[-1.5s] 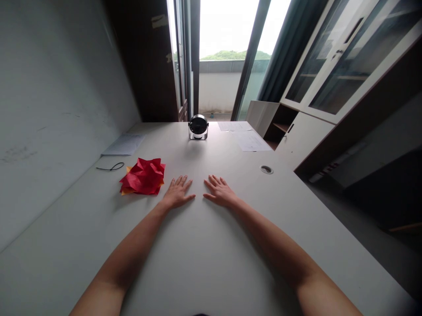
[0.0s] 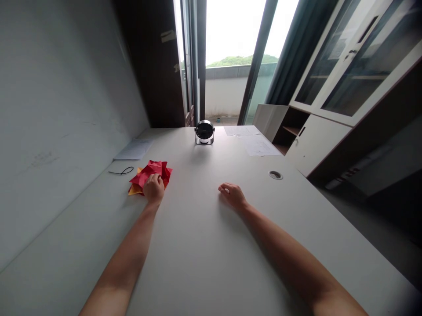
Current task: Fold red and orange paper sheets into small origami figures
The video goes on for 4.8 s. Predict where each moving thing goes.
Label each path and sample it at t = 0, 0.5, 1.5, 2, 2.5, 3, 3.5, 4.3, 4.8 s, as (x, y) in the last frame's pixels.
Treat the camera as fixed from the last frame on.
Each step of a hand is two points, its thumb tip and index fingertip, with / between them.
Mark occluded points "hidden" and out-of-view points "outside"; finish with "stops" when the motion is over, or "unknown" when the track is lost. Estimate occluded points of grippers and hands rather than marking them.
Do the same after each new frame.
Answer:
red paper sheet: (152, 173) (207, 183) (205, 187) (204, 190) (204, 190) (203, 189) (203, 190) (206, 197) (204, 196)
left hand: (160, 178)/(162, 175) (206, 203)/(208, 201) (200, 200)/(198, 185) (197, 198)/(194, 183) (191, 194)/(192, 182) (187, 190)/(190, 182) (187, 190)/(189, 187) (200, 199)/(204, 188) (199, 199)/(198, 186)
right hand: (221, 188)/(220, 192) (227, 181)/(224, 185) (214, 193)/(214, 193) (212, 199)/(210, 185) (212, 199)/(211, 185) (212, 198)/(211, 187) (213, 196)/(212, 187) (212, 199)/(209, 192) (213, 193)/(212, 184)

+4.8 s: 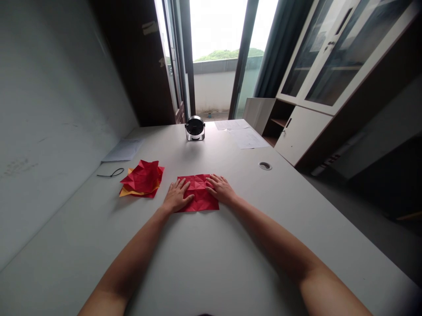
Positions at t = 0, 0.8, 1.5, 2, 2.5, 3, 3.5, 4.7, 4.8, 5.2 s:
red paper sheet: (198, 192) (197, 191) (197, 191) (198, 187) (199, 186) (199, 186) (196, 186) (201, 184) stops
left hand: (193, 196)/(191, 183) (187, 190)/(189, 187) (184, 185)/(185, 187) (182, 183)/(182, 180) (198, 199)/(199, 187) (190, 193)/(190, 182) (187, 190)/(182, 178) (189, 193)/(197, 188) (192, 195)/(198, 188) (195, 199)/(202, 191)
right hand: (206, 188)/(205, 180) (206, 192)/(205, 185) (211, 185)/(211, 187) (214, 182)/(212, 177) (204, 193)/(200, 184) (208, 187)/(207, 179) (206, 192)/(200, 186) (207, 188)/(202, 188) (209, 186)/(205, 185) (205, 191)/(200, 185)

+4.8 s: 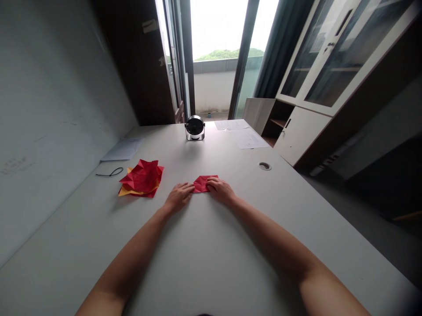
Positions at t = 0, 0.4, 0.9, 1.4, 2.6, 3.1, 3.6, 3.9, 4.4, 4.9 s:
red paper sheet: (201, 183) (201, 186) (199, 188) (199, 188) (203, 197) (198, 187) (195, 188) (199, 191) (199, 195) (197, 189)
left hand: (191, 195)/(197, 188) (195, 199)/(201, 191) (190, 192)/(195, 192) (187, 190)/(189, 189) (196, 197)/(200, 194) (191, 188)/(193, 185) (192, 186)/(193, 181) (194, 189)/(194, 179) (195, 192)/(197, 192) (191, 187)/(193, 189)
right hand: (208, 186)/(204, 185) (205, 191)/(199, 185) (205, 192)/(199, 185) (205, 192)/(201, 184) (206, 187)/(200, 184) (211, 180)/(209, 171) (204, 188)/(202, 182) (206, 187)/(203, 189) (203, 191)/(202, 193) (206, 187)/(206, 191)

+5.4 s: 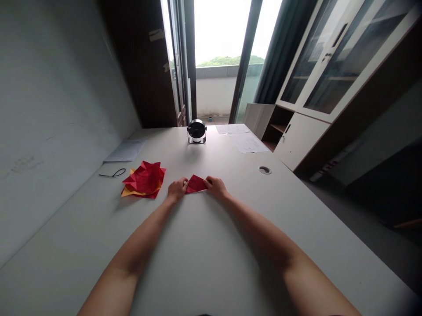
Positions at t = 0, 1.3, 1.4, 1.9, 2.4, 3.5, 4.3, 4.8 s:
left hand: (188, 183)/(189, 182) (195, 192)/(194, 181) (195, 191)/(193, 181) (191, 190)/(187, 180) (192, 190)/(192, 181) (194, 185)/(196, 175) stops
right hand: (207, 182)/(207, 185) (202, 188)/(198, 188) (205, 186)/(202, 188) (207, 183)/(203, 181) (200, 191)/(196, 184) unknown

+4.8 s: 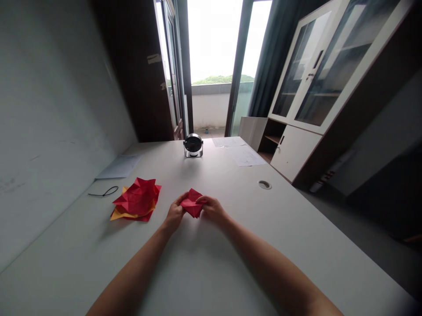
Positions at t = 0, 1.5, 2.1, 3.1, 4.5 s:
red paper sheet: (193, 203) (196, 200) (199, 206) (195, 221) (197, 211)
left hand: (189, 204)/(189, 192) (189, 203)/(191, 196) (192, 203)/(192, 195) (192, 204)/(193, 207) (194, 206)/(196, 203)
right hand: (201, 206)/(197, 202) (201, 204)/(199, 202) (204, 198)/(204, 192) (198, 209)/(202, 214) unknown

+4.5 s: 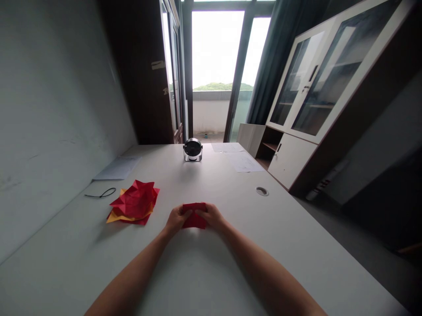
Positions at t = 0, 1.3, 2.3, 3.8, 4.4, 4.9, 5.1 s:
red paper sheet: (194, 216) (194, 215) (195, 204) (191, 207) stops
left hand: (192, 211)/(193, 208) (187, 205)/(189, 209) (181, 202)/(185, 204) (187, 205)/(189, 200) (181, 201)/(185, 201) (186, 204)/(188, 202) (187, 206)/(187, 199)

